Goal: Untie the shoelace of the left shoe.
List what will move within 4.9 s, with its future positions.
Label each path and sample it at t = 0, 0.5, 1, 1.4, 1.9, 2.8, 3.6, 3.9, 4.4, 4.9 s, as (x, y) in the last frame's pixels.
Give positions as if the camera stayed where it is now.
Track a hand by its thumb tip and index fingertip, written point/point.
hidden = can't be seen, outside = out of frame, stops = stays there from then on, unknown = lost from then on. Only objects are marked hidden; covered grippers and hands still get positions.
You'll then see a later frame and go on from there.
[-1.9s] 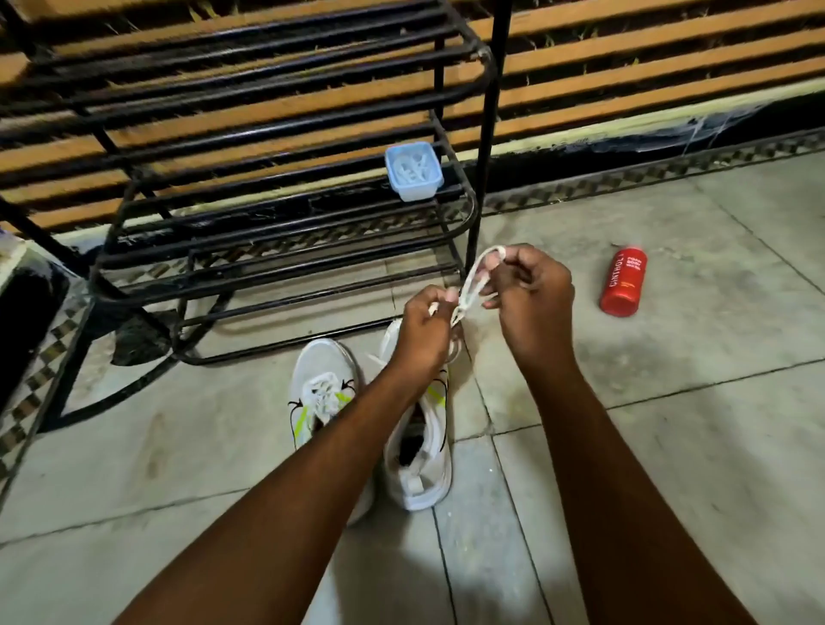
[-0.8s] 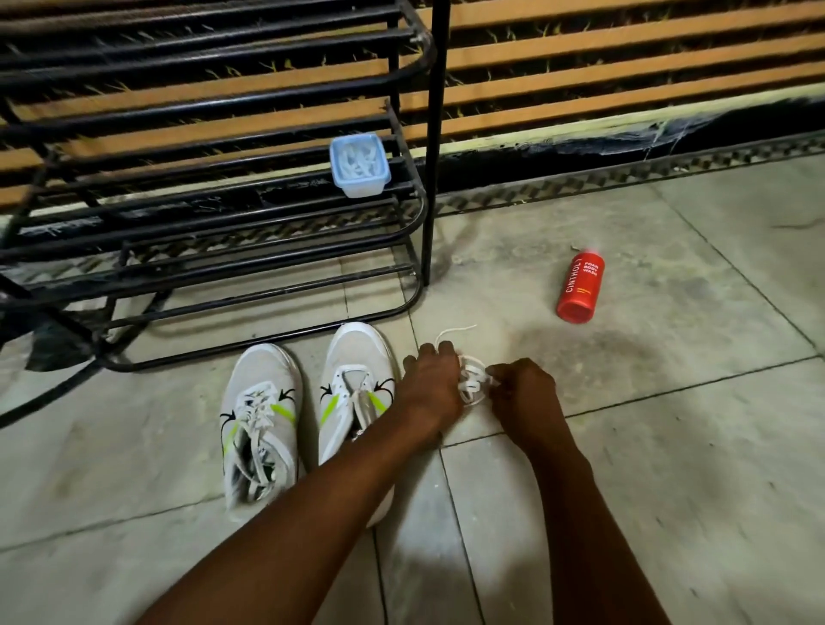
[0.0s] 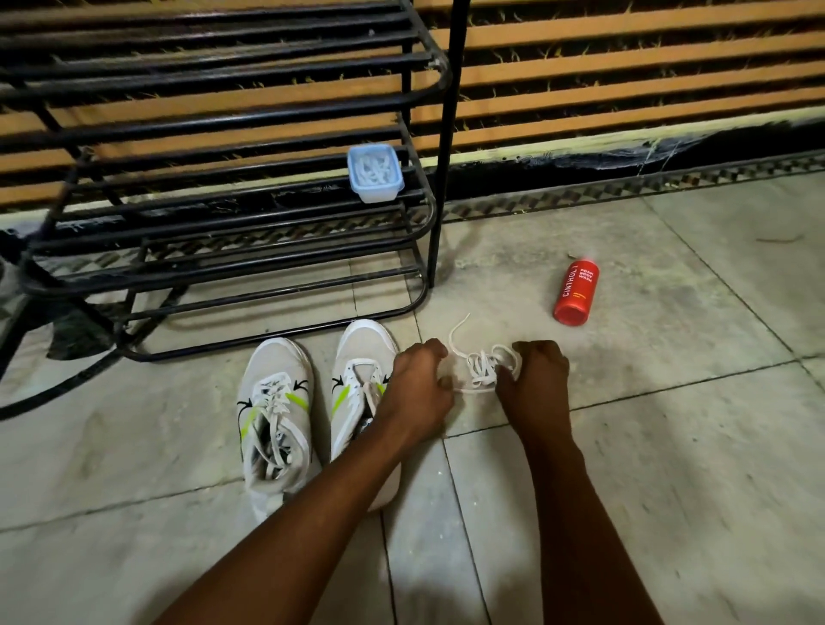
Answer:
white shoelace: (273, 415) (273, 415) (273, 415) (284, 400) (287, 409) (293, 420) (279, 416) (273, 401) (283, 405) (267, 402)
left hand: (440, 380)/(445, 356) (361, 428)/(353, 412) (355, 422)/(344, 416) (264, 435)/(270, 406) (258, 421)/(258, 416) (256, 418)/(272, 412) (275, 409)/(265, 414) (205, 366)/(204, 380) (253, 397)/(253, 396) (226, 367)/(231, 375)
right hand: (499, 373)/(508, 357) (376, 426)/(390, 402) (387, 420)/(397, 403) (294, 427)/(295, 411) (289, 426)/(294, 414) (295, 428)/(292, 424) (285, 419)/(286, 424) (295, 436)/(287, 435) stops

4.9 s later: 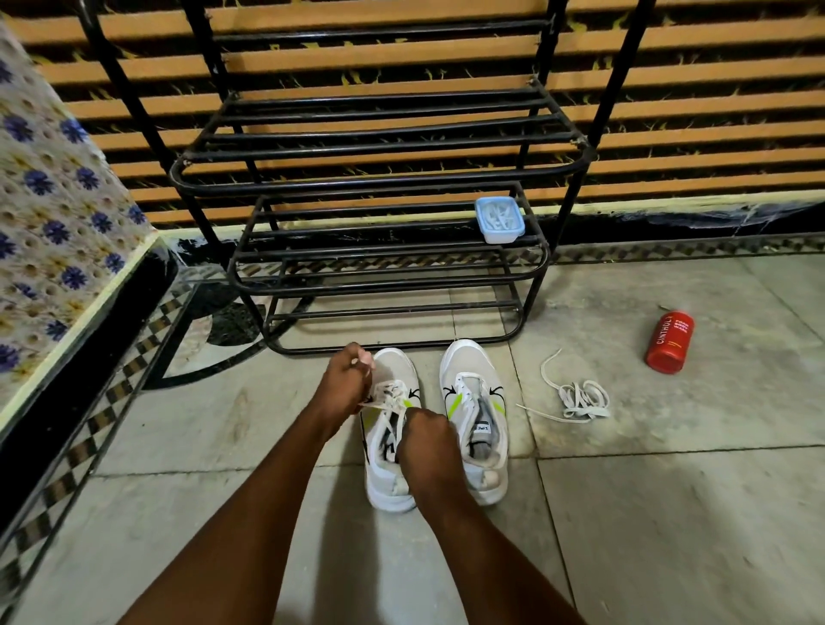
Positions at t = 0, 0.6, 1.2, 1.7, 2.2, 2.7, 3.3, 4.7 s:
white shoelace: (385, 401) (387, 404) (394, 404) (378, 402) (376, 402) (376, 404) (369, 411) (383, 414)
left hand: (365, 365)/(371, 372) (363, 386)/(377, 379) (385, 402)/(382, 401) (339, 397)/(334, 395) (343, 405)/(345, 398) (345, 421)/(343, 406) (355, 436)/(370, 407) (377, 443)/(372, 403)
right hand: (412, 434)/(404, 430) (411, 429)/(404, 426) (410, 428)/(408, 425) (409, 424)/(409, 410) (406, 423)/(394, 407) (405, 421)/(399, 420) (384, 427)/(376, 409) (402, 417)/(385, 424)

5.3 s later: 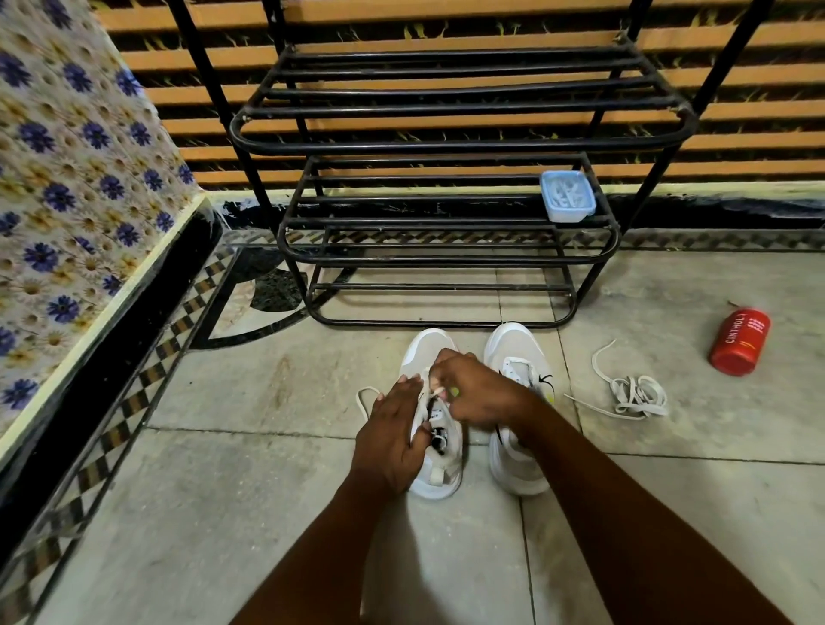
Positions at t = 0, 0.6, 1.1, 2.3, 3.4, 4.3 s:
white shoelace: (432, 390) (437, 383) (442, 377) (445, 383) stops
left hand: (422, 422)/(418, 381) (429, 422)/(423, 382) (430, 420)/(425, 382) (434, 419)/(430, 380) (439, 404)/(433, 389) (447, 397)/(428, 394)
right hand: (454, 407)/(443, 402) (436, 372)/(443, 392) (455, 345)/(458, 372) (476, 354)/(472, 352) (458, 402)/(463, 394) (487, 382)/(497, 364)

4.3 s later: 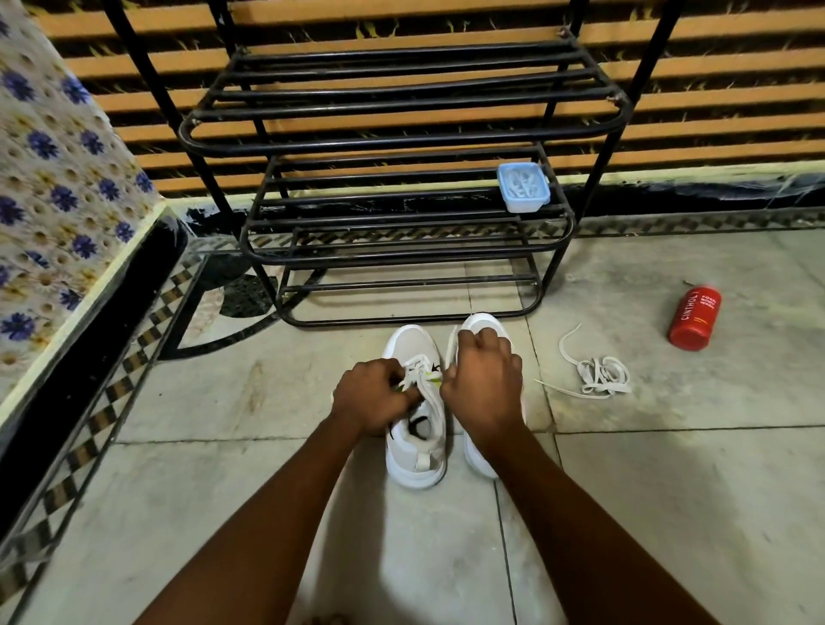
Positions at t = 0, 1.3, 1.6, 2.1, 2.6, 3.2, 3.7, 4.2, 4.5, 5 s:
white shoelace: (420, 376) (421, 372) (412, 372) (420, 370) (421, 375) (405, 369) (416, 375) (391, 363) (415, 371) (414, 366)
left hand: (418, 389)/(400, 387) (402, 369)/(395, 373) (391, 367)/(387, 364) (409, 361)/(413, 366) (420, 377)/(417, 376) (373, 329)/(386, 328) (400, 371)/(399, 369) (327, 288)/(330, 283) (406, 378)/(407, 370) (387, 341)/(392, 352)
right hand: (455, 372)/(464, 353) (431, 393)/(422, 389) (431, 394)/(424, 392) (434, 402)/(428, 394) (432, 410)/(429, 403) (428, 437)/(424, 423) (430, 400)/(426, 400) (429, 400)/(425, 398) (433, 402)/(427, 396) (429, 394)/(424, 395)

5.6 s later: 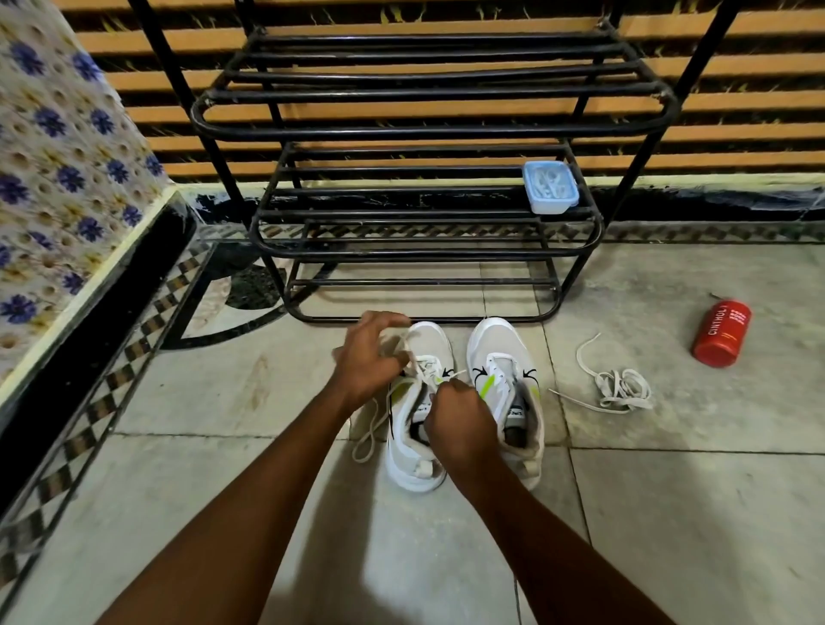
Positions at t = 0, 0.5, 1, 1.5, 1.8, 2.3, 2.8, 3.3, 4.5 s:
white shoelace: (423, 371) (436, 375) (405, 375) (415, 377) (423, 367) (417, 367) (420, 366) (427, 364) (447, 346)
left hand: (410, 357)/(411, 327) (416, 374)/(418, 375) (369, 361)/(369, 360) (427, 413)/(414, 355) (423, 415)/(408, 354) (428, 411)/(413, 355) stops
right hand: (444, 407)/(438, 403) (441, 397)/(441, 403) (443, 403)/(441, 401) (436, 379)/(428, 376) (446, 362)/(438, 364) (432, 369)/(434, 369) (421, 366)/(438, 377) (426, 372)/(441, 363) (485, 282)/(477, 296)

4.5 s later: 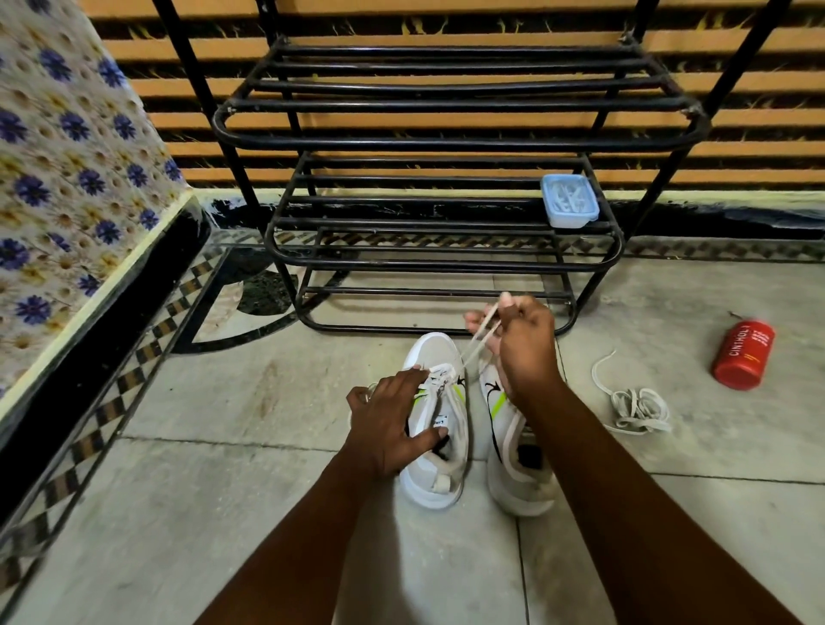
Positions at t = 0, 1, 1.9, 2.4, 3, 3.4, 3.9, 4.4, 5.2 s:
white shoelace: (462, 361) (456, 373) (476, 368) (443, 382) (440, 384) (444, 384) (441, 382) (423, 366) (430, 369)
left hand: (443, 427)/(427, 372) (446, 427)/(426, 369) (448, 427)/(428, 373) (426, 384)/(436, 387) (419, 368)/(410, 374) (434, 386)/(430, 387) (442, 389)/(434, 387) (386, 332)/(393, 328) (394, 328)/(401, 322)
right hand: (502, 296)/(493, 310) (484, 329)/(480, 328) (501, 300)/(509, 319) (439, 399)/(453, 396) (446, 399)/(450, 418) (446, 407)/(447, 412) (449, 418)/(447, 418) (449, 414)/(447, 417) (448, 411)/(449, 413)

